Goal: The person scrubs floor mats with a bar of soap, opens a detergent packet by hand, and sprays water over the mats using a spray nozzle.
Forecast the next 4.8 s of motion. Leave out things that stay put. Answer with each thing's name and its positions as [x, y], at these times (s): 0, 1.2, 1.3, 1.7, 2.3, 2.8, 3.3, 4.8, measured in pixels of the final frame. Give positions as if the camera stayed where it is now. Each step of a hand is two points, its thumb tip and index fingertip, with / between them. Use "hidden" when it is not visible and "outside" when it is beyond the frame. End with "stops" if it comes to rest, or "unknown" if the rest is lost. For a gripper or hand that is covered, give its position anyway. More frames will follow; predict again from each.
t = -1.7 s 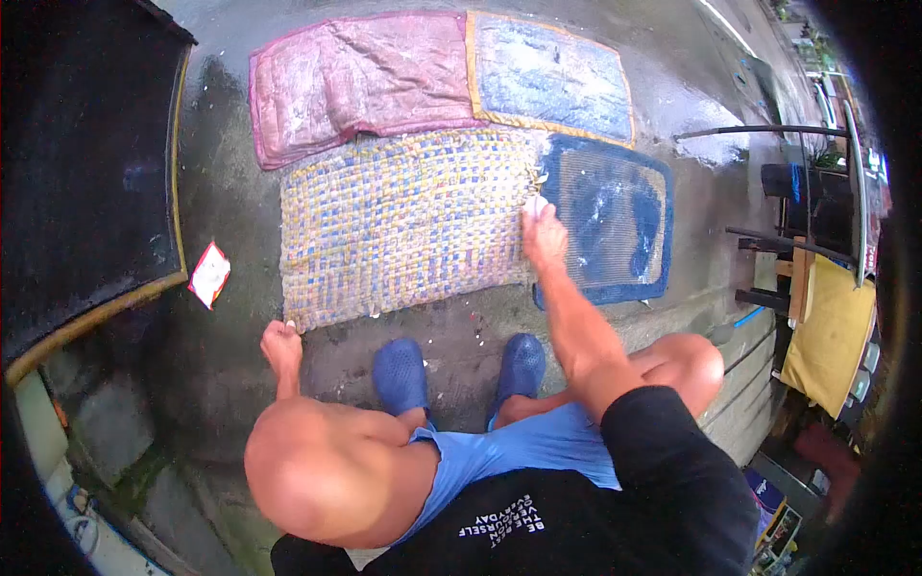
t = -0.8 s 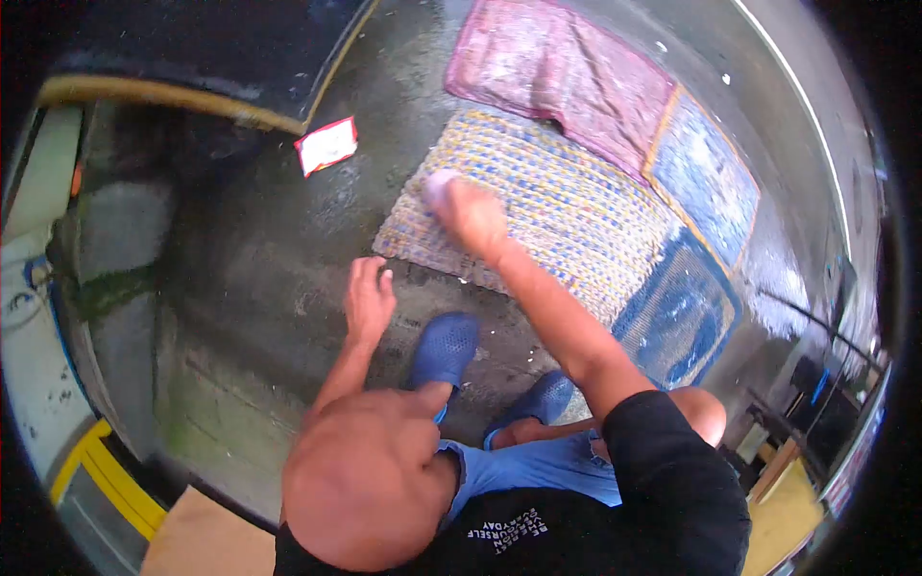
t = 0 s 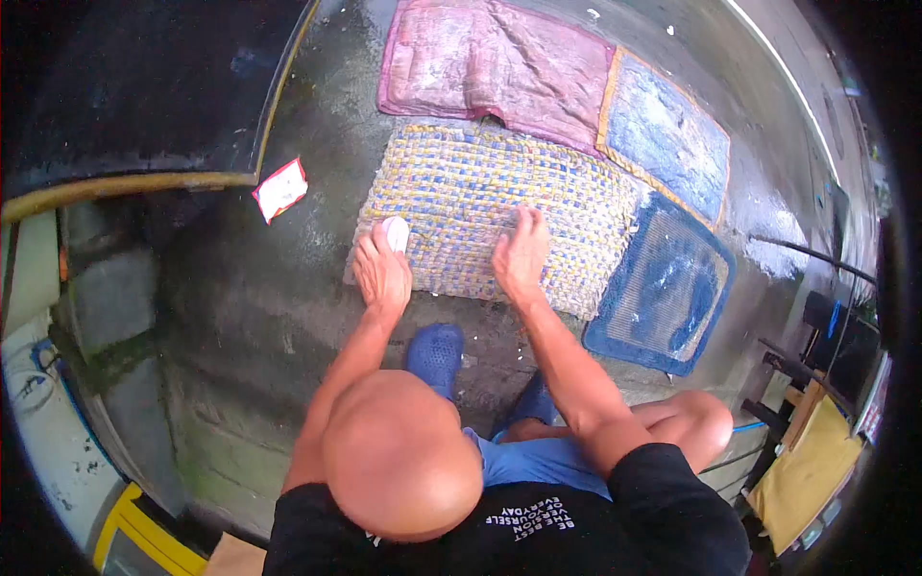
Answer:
lilac scrub brush: [395, 233] [348, 229] [356, 216] [497, 193] [601, 217] [479, 188] [597, 176] [566, 197]
left hand: [399, 248]/[379, 233] [362, 236]/[341, 235] [371, 219]/[348, 222] [481, 186]/[486, 198] [416, 217]/[421, 172] [416, 239]/[416, 180] [412, 240]/[408, 177] [385, 119]/[373, 103]
right hand: [510, 234]/[525, 206] [511, 252]/[531, 216] [509, 250]/[532, 216] [494, 213]/[515, 185] [597, 226]/[613, 217] [474, 210]/[484, 195] [582, 174]/[592, 175] [555, 205]/[568, 204]

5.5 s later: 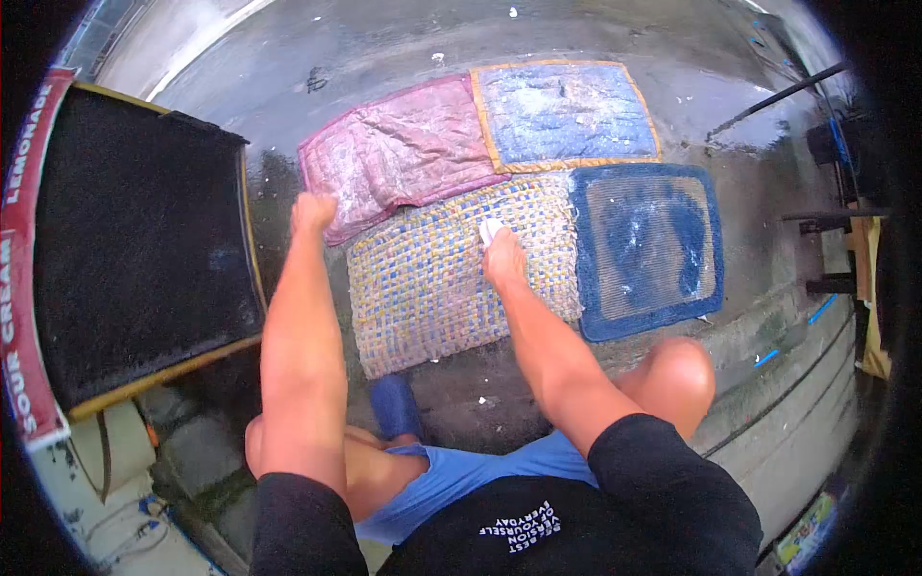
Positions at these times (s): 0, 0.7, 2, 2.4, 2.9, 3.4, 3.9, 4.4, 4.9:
lilac scrub brush: [491, 232] [492, 230] [418, 158] [341, 197] [318, 181] [311, 156] [312, 149] [328, 171] [358, 184]
pink quilted mat: [401, 151] [404, 155] [366, 183] stops
left hand: [333, 197]/[313, 203] [327, 204]/[323, 208] [314, 254]/[289, 227] [312, 254]/[286, 226] [313, 256]/[287, 228] [311, 255]/[285, 226] [310, 251]/[284, 221] unknown
right hand: [487, 248]/[501, 238] [484, 243]/[499, 236] [410, 168]/[424, 159] [343, 207]/[352, 199] [318, 195]/[328, 188] [308, 164]/[322, 158] [307, 154]/[321, 146] [325, 180]/[339, 172] [352, 193]/[368, 186]

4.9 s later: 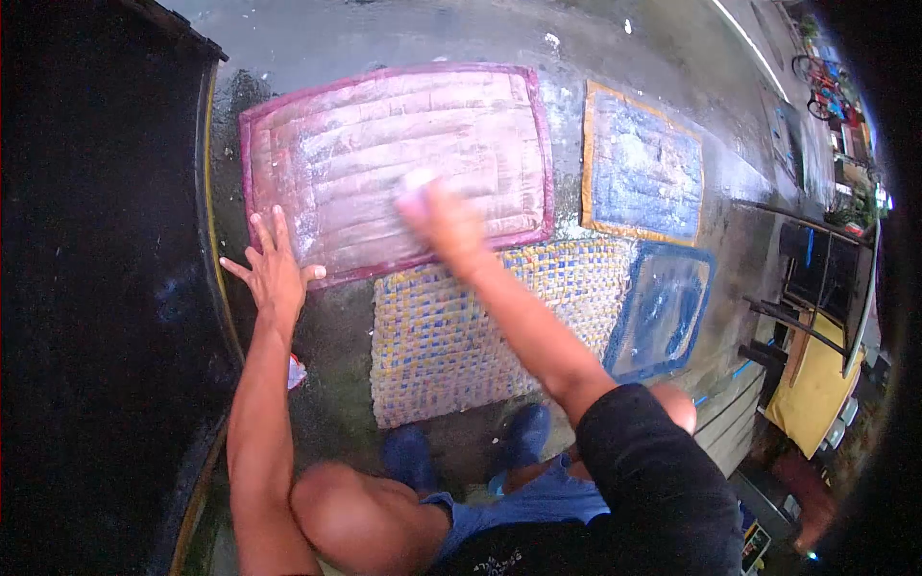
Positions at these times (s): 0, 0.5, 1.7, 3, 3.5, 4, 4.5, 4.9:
lilac scrub brush: [416, 187] [346, 145] [536, 157] [357, 81] [310, 89] [272, 125] [268, 204] [245, 159]
left hand: [315, 274]/[274, 208] [315, 275]/[275, 209] [314, 272]/[276, 206] [314, 266]/[267, 204] [316, 267]/[267, 204] [315, 267]/[268, 204] [312, 297]/[274, 270] [311, 294]/[278, 269]
right hand: [407, 201]/[428, 193] [340, 154]/[362, 144] [525, 159]/[547, 167] [341, 100]/[360, 89] [295, 100]/[322, 88] [269, 133]/[288, 121] [264, 242]/[274, 218] [248, 172]/[258, 157]

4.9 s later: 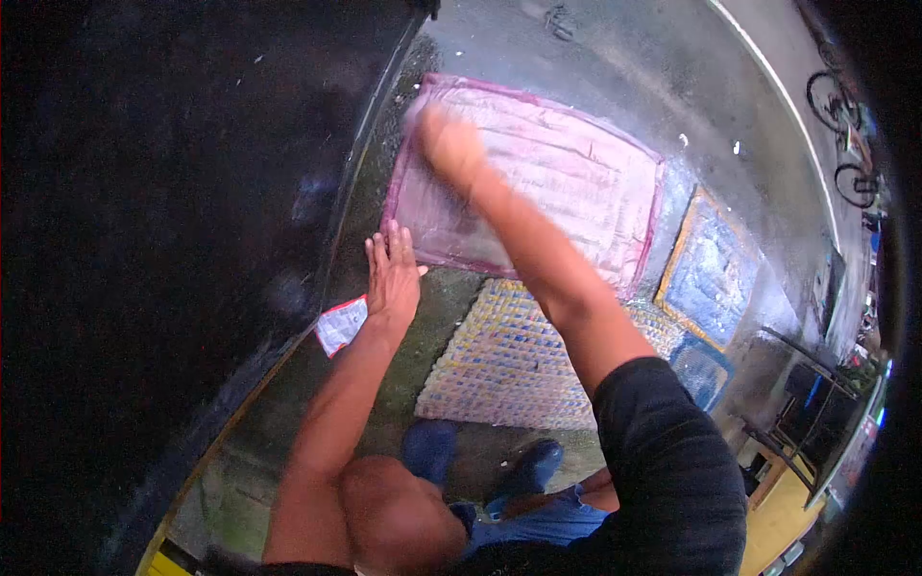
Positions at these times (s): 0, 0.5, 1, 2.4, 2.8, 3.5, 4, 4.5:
lilac scrub brush: [421, 115] [503, 104] [450, 198] [410, 245] [565, 263] [426, 89] [663, 159] [444, 228]
left hand: [422, 265]/[401, 229] [422, 267]/[402, 229] [422, 269]/[403, 231] [407, 301]/[402, 264] [413, 286]/[403, 240] [413, 302]/[403, 244] stops
right hand: [419, 128]/[432, 121] [491, 113]/[513, 109] [449, 213]/[465, 203] [415, 264]/[430, 249] [553, 253]/[566, 258] [419, 97]/[438, 87] [660, 156]/[664, 165] [442, 240]/[455, 233]

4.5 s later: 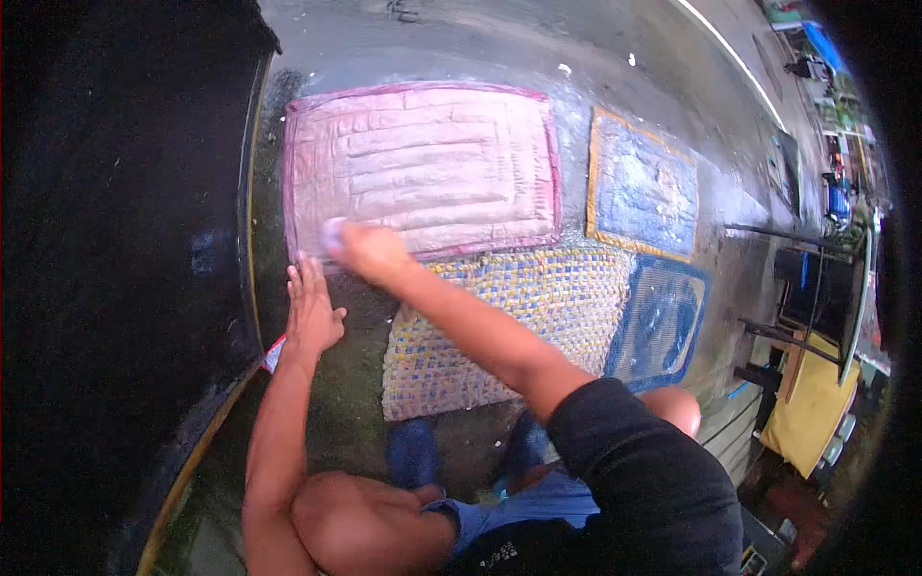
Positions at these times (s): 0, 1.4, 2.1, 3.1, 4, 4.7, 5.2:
lilac scrub brush: [334, 236] [656, 251] [665, 467] [791, 526] [864, 381] [879, 299] hidden
left hand: [340, 312]/[312, 261] [476, 274]/[471, 251] [599, 276]/[579, 257] unknown
right hand: [334, 248]/[347, 237] [649, 259]/[662, 256] [665, 468]/[662, 472] [786, 536]/[787, 527] unknown

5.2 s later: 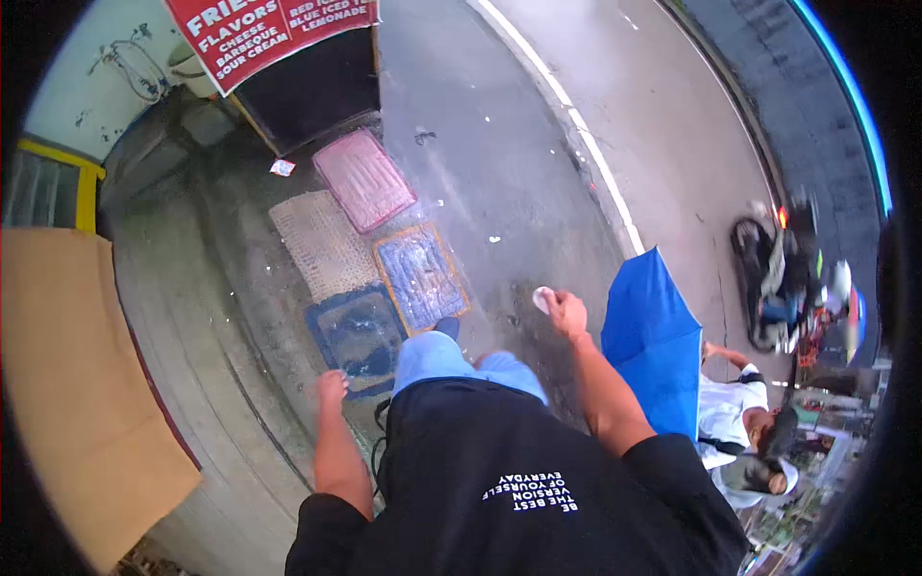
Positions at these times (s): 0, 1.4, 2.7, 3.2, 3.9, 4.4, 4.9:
lilac scrub brush: [543, 300] [390, 134] [369, 187] [372, 182] [373, 181] [384, 178] [414, 243]
left hand: [338, 371]/[342, 370] [419, 207]/[421, 210] [405, 235]/[408, 242] [394, 233]/[398, 245] [392, 242]/[394, 244] [424, 222]/[426, 225] [447, 271]/[440, 284]
right hand: [547, 291]/[554, 302] [399, 135]/[400, 129] [375, 186]/[374, 183] [378, 182]/[378, 178] [378, 180]/[379, 175] [388, 180]/[388, 175] [417, 247]/[413, 241]

